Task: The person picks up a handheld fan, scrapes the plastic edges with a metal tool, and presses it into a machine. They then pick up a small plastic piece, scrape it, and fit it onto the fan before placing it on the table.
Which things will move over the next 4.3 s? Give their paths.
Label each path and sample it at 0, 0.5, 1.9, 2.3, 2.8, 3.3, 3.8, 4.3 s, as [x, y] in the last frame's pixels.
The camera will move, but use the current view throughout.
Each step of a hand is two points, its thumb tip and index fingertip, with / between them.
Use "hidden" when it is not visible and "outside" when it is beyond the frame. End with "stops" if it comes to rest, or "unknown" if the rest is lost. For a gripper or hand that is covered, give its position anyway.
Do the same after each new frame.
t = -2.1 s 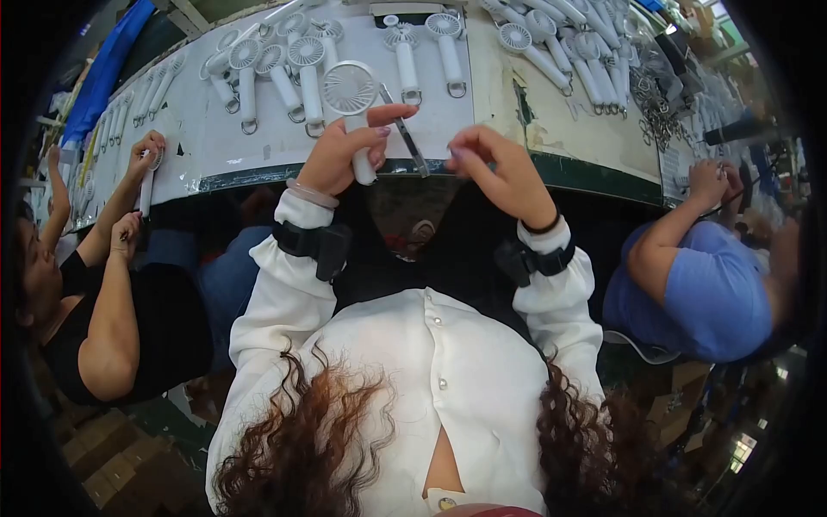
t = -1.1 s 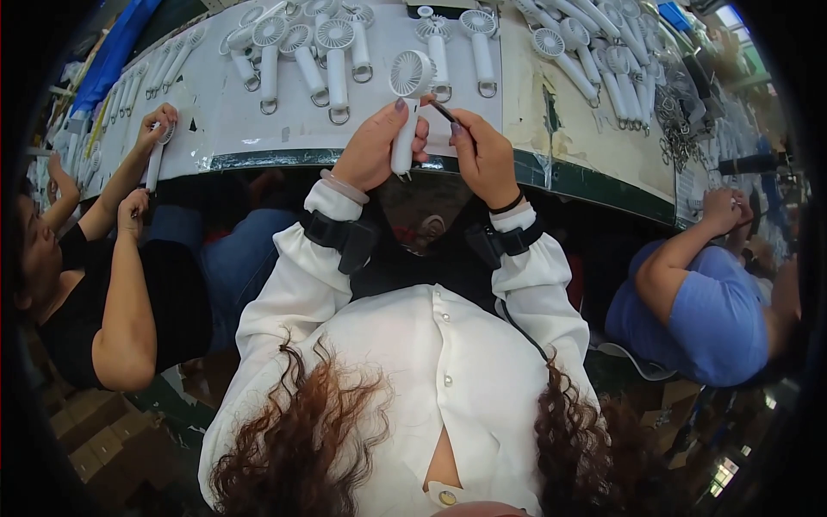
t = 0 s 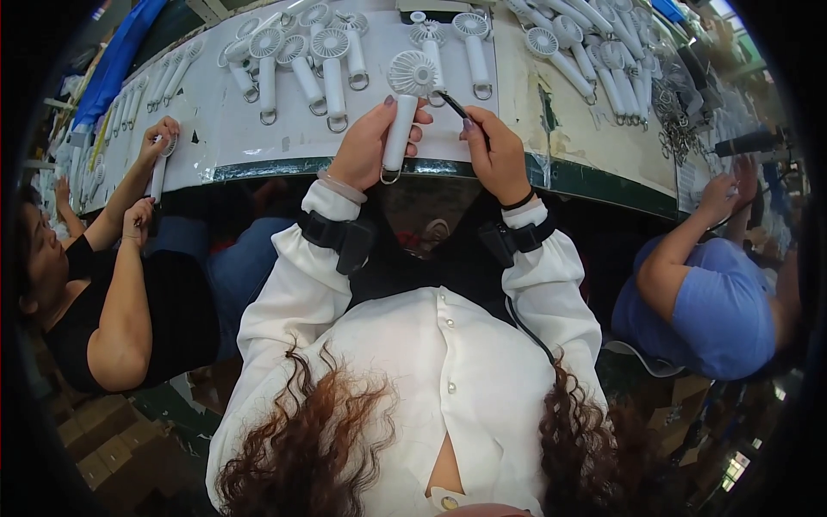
white handheld fan: [404, 114] [401, 115] [420, 163] [416, 171] [388, 165] [381, 166] stops
thin metal scraping knife: [456, 107] [448, 115] [471, 95] [452, 95] [440, 126] [429, 132] [419, 135] [419, 137]
left hand: [393, 95]/[422, 100] [386, 97]/[422, 102] [426, 161]/[438, 147] [427, 162]/[428, 147] [403, 142]/[399, 128] [392, 152]/[381, 125] stops
right hand: [469, 123]/[465, 110] [460, 126]/[452, 107] [459, 111]/[450, 101] [444, 113]/[435, 101] [458, 137]/[449, 119] [450, 150]/[435, 128] [443, 153]/[425, 132] [442, 155]/[423, 135]

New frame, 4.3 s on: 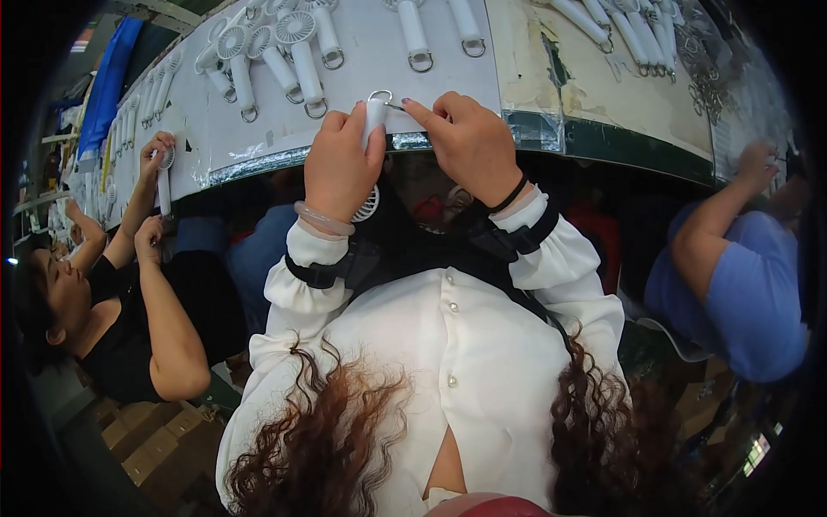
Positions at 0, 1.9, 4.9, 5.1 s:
thin metal scraping knife: [404, 109] hidden [423, 112] [432, 114]
left hand: [379, 132]/[365, 106] [382, 130]/[369, 106] [386, 130]/[383, 106] [389, 134]/[391, 109]

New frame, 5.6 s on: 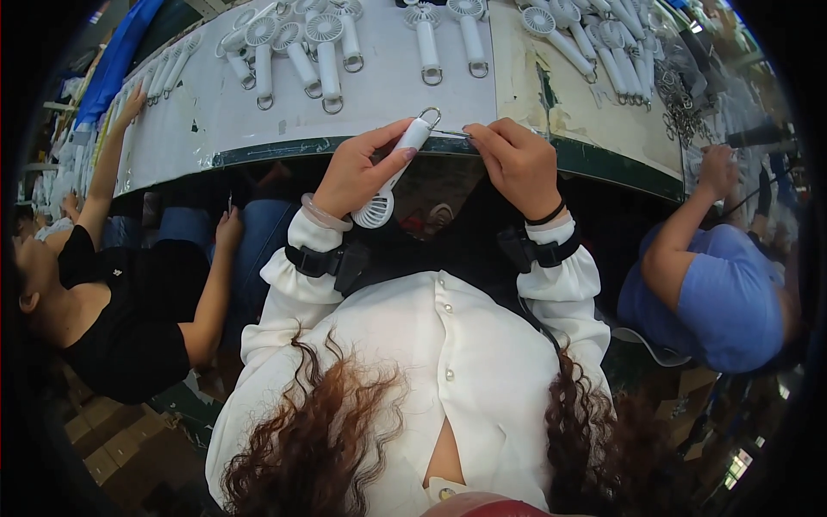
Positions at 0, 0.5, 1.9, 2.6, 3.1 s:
white handheld fan: [397, 162] [397, 160] [408, 179] [399, 94] [407, 57]
thin metal scraping knife: [457, 133] [475, 118] [446, 122] [451, 68] [472, 65]
left hand: [405, 152]/[412, 124] [402, 152]/[408, 110] [418, 161]/[429, 132] [418, 101]/[426, 86] [427, 73]/[424, 65]
right hand: [482, 142]/[474, 129] [464, 137]/[462, 128] [440, 130]/[432, 120] [435, 89]/[429, 99] [458, 78]/[450, 74]

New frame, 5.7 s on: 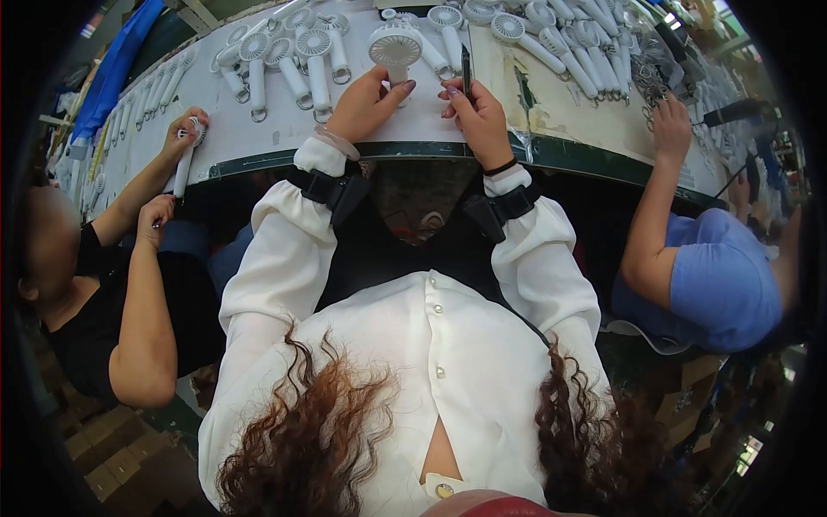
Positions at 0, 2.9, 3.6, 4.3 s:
white handheld fan: [397, 67] [398, 71] [375, 53] [214, 63]
thin metal scraping knife: hidden [463, 76] [488, 87] [481, 89]
left hand: [414, 88]/[398, 83] [398, 111]/[373, 77] [400, 85]/[392, 77] [215, 80]/[217, 73]

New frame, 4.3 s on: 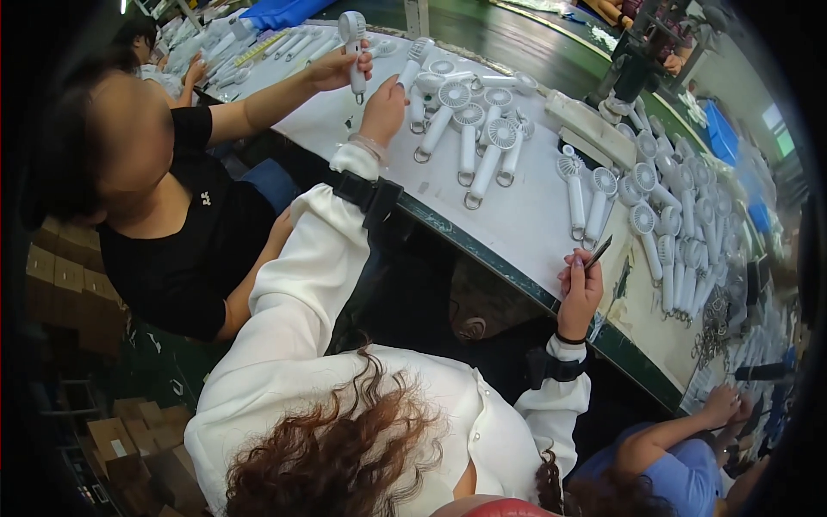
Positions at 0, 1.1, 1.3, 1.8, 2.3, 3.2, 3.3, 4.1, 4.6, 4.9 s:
white handheld fan: [410, 71] [389, 64] stops
thin metal scraping knife: [596, 256] [594, 252] [591, 250] [586, 254] [582, 257] [583, 251] [582, 255] stops
white handheld fan: [490, 160] [490, 160] [490, 160] [486, 159] [513, 183] [529, 204] [530, 204] [536, 161] stops
white handheld fan: [468, 143] [468, 143] [468, 143] [468, 143] [468, 143] [468, 143] [468, 143] [468, 143] [483, 130] [518, 174]
small round white and green cap: hidden hidden hidden hidden hidden hidden hidden hidden [495, 125] [509, 152]
left hand: [399, 85]/[403, 78] [432, 69]/[430, 58] [491, 143]/[487, 123] [498, 173]/[495, 145] [507, 185]/[516, 170] [534, 216]/[533, 193] [534, 215]/[529, 187] [531, 182]/[525, 154] [474, 147]/[479, 135] [499, 176]/[513, 168]

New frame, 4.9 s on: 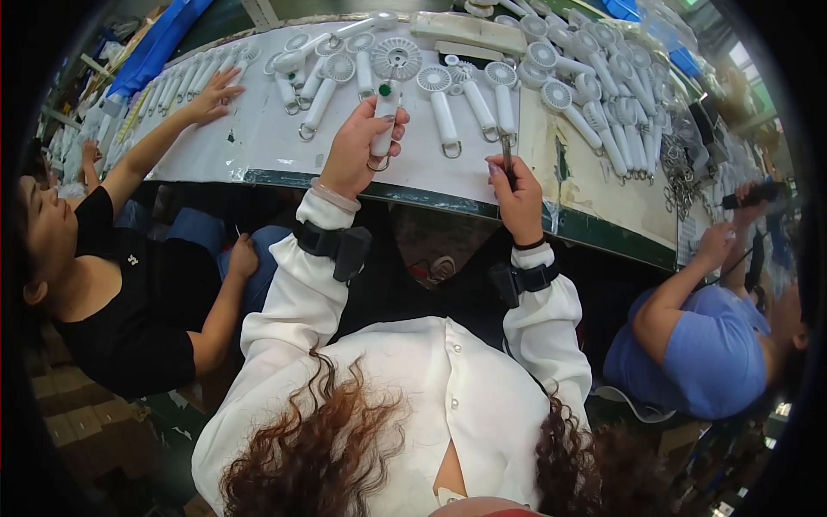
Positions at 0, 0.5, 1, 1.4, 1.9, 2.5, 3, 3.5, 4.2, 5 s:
thin metal scraping knife: [508, 162] [501, 143] [509, 145] [495, 161] hidden hidden hidden hidden hidden hidden
white handheld fan: [388, 102] [435, 134] [429, 131] [446, 146] [461, 168] [460, 168] [449, 180] [441, 187] [442, 196] [443, 196]
small round white and green cap: [385, 89] [432, 123] [431, 116] [453, 138] [466, 169] [469, 161] [495, 148] [489, 153] [495, 161] [492, 161]
left hand: [385, 117]/[397, 103] [424, 131]/[443, 135] [421, 122]/[436, 122] [439, 141]/[454, 138] [447, 152]/[465, 156] [450, 152]/[465, 153] [457, 156]/[465, 158] [458, 158]/[464, 163] [475, 167]/[470, 176] [479, 169]/[472, 181]
right hand: [493, 169]/[490, 163] [487, 158]/[481, 154] [502, 159]/[500, 153] [512, 177]/[508, 160] [472, 180]/[475, 160] [469, 174]/[475, 153] [502, 148]/[494, 136] [499, 162]/[490, 142] stops

